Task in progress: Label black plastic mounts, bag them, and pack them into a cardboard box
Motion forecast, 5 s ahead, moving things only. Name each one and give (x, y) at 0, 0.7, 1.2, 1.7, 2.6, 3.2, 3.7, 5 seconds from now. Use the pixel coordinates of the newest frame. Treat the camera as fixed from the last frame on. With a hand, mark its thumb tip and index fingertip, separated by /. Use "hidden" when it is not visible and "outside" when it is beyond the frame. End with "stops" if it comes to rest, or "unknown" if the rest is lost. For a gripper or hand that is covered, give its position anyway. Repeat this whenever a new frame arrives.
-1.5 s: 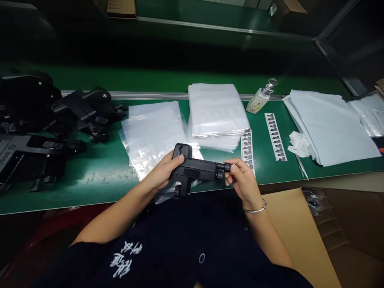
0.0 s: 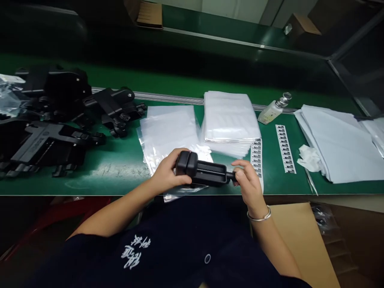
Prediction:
black plastic mount: (202, 171) (199, 169) (207, 162) (210, 161) (208, 163) (214, 165) (211, 166) (199, 152)
left hand: (194, 181)/(193, 155) (190, 168)/(187, 150) (190, 147)/(196, 146) (196, 152)/(197, 144) (195, 145)/(199, 147) (196, 175)/(209, 172) (193, 175)/(197, 177) (183, 139)/(189, 145)
right hand: (234, 172)/(228, 167) (238, 170)/(229, 161) (231, 164)/(231, 160) (234, 159)/(229, 159) (232, 163)/(229, 160) (245, 167)/(239, 158) (241, 171)/(242, 164) (209, 193)/(200, 184)

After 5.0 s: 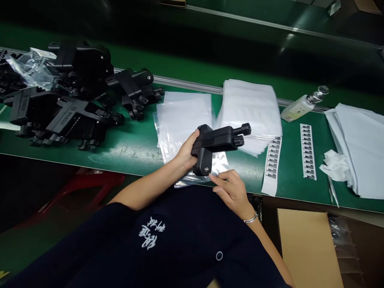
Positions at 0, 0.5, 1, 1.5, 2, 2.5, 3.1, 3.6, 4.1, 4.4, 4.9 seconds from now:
black plastic mount: (212, 144) (232, 160) (233, 162) (228, 165) (213, 165) (201, 145) (207, 147) stops
strip of barcode labels: (272, 164) (272, 164) (272, 164) (272, 164) (272, 164) (271, 164) (271, 165) (274, 175) (282, 174) (281, 175) (278, 169)
small barcode label: hidden hidden hidden hidden hidden hidden hidden hidden (272, 182) (270, 180) (288, 173)
left hand: (198, 128)/(204, 136) (225, 163)/(228, 131) (222, 170)/(231, 136) (212, 153)/(221, 153) (213, 142)/(221, 150) (204, 137)/(199, 125) (259, 177)/(262, 172) (261, 189)/(259, 184) (278, 187)/(272, 181) (276, 185)/(272, 181) (262, 191)/(271, 168)
right hand: (221, 187)/(213, 175) (250, 158)/(238, 157) (250, 167)/(241, 162) (256, 169)/(246, 164) (215, 178)/(228, 168) (270, 176)/(276, 181) (269, 177)/(266, 178) (266, 197)/(268, 198) (281, 192)/(278, 187) (274, 187)/(272, 184) (283, 188)/(284, 180)

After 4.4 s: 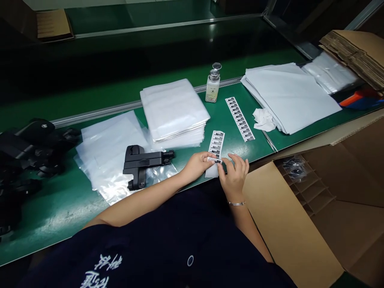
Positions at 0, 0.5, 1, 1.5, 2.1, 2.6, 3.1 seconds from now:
black plastic mount: (142, 162) (142, 162) (149, 167) (149, 168) (149, 169) (148, 168) (158, 166)
strip of barcode labels: (215, 152) (210, 149) (200, 144) stops
small barcode label: (214, 160) (222, 146) (175, 156) (156, 167) (156, 168) (153, 167) hidden
left hand: (218, 163)/(216, 160) (208, 175)/(211, 149) (137, 163)/(145, 151) (144, 166)/(150, 154) (145, 166)/(150, 154) (146, 177)/(154, 171) (158, 170)/(161, 169)
right hand: (219, 164)/(220, 162) (222, 162)/(223, 154) (180, 150)/(182, 155) (157, 159)/(162, 165) (157, 160)/(162, 166) (158, 159)/(162, 165) (169, 163)/(163, 151)

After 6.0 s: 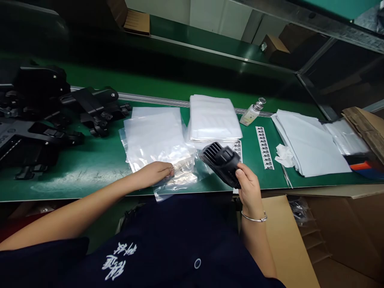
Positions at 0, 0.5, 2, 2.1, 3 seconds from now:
black plastic mount: (223, 164) hidden (206, 163) (201, 162) (215, 184)
clear plastic bag: (174, 172) (180, 173) (195, 177) (199, 174) (214, 182)
left hand: (173, 168)/(172, 177) (183, 169)/(182, 171) (188, 155)/(197, 151) (206, 165)/(215, 163) (204, 173)/(211, 150)

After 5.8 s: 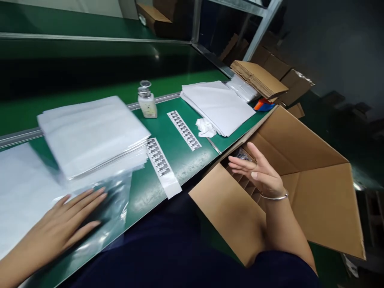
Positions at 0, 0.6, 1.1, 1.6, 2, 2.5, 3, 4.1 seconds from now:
left hand: (98, 221)/(111, 199) (52, 240)/(69, 209) (54, 252)/(77, 215) (58, 250)/(79, 216) (58, 248)/(75, 217) (53, 247)/(71, 222) (60, 245)/(75, 221) (97, 222)/(109, 226)
right hand: (251, 172)/(246, 144) (96, 234)/(56, 198) (76, 250)/outside (73, 249)/outside (69, 250)/(8, 215) (71, 252)/(17, 215) (72, 250)/(25, 213) (99, 231)/(61, 184)

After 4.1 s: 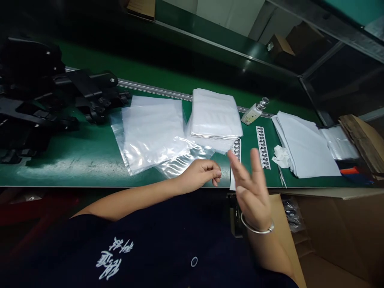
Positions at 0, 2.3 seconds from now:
black plastic mount with logo: (15, 124) (111, 131)
right hand: (240, 184)/(259, 151) (170, 164)/(173, 134)

